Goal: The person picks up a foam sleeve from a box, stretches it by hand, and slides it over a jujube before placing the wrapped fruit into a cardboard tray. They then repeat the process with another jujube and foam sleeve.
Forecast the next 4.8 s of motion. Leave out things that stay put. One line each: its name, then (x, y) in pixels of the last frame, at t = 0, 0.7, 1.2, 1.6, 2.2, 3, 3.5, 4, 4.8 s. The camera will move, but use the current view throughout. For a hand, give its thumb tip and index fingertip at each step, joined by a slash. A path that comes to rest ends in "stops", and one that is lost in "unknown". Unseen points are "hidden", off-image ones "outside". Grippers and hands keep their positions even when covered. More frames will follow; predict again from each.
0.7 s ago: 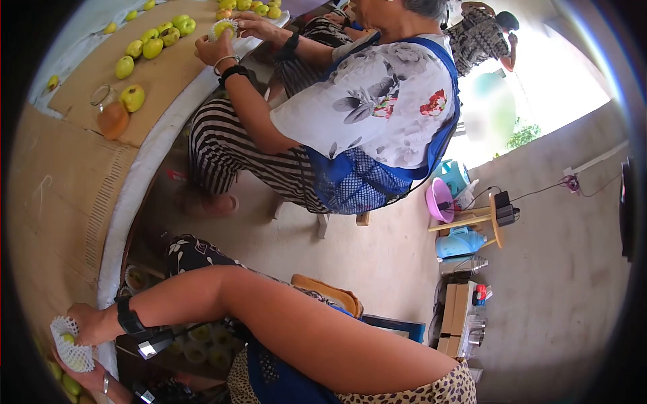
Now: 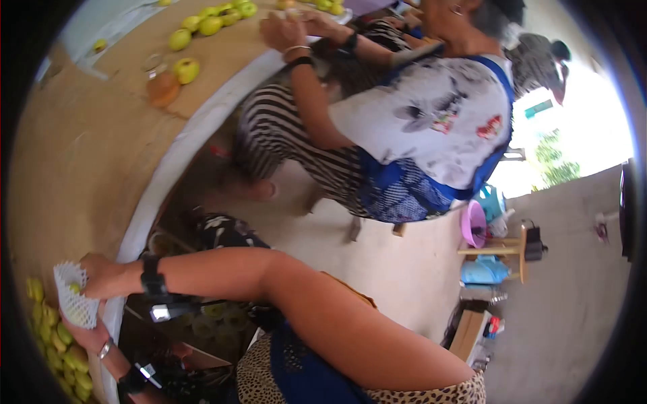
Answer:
yellow-green jujube: (75, 292) (77, 318) (73, 322) (81, 310) (80, 311) (79, 315) (84, 310) (75, 314) (77, 311)
white foam net sleeve: (75, 297) (75, 307) (73, 317) (83, 307) (82, 308) (79, 312) (83, 314) (78, 318) (78, 314)
left hand: (70, 302)/(66, 288) (67, 319)/(68, 297) (67, 316)/(65, 297) (62, 317)/(67, 298) (61, 319)/(66, 298) (71, 306)/(73, 300) (72, 308)/(74, 289) (66, 321)/(61, 301) (67, 317)/(68, 299)
right hand: (86, 295)/(85, 289) (78, 310)/(72, 309) (80, 337)/(70, 336) (92, 313)/(77, 290) (84, 314)/(72, 293) (84, 321)/(61, 299) (86, 324)/(66, 296) (75, 296)/(75, 291) (84, 300)/(77, 294)

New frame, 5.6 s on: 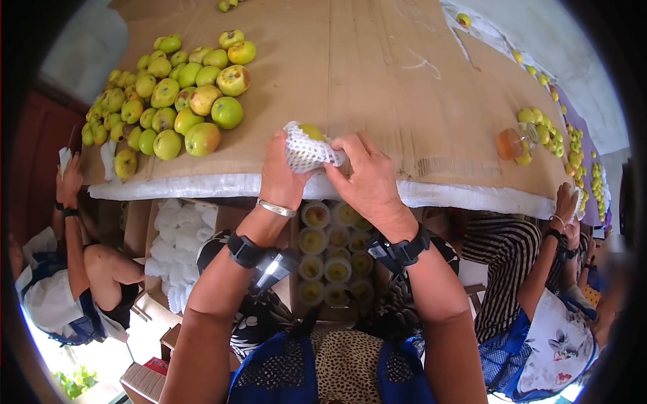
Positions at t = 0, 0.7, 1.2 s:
yellow-green jujube: (308, 144) (291, 134) (328, 153)
white foam net sleeve: (308, 150) (291, 145) (325, 156)
left hand: (277, 132)/(300, 126) (253, 128)/(279, 111) (289, 142)/(323, 128)
right hand: (333, 161)/(340, 148) (320, 179)/(341, 142) (307, 182)/(361, 104)

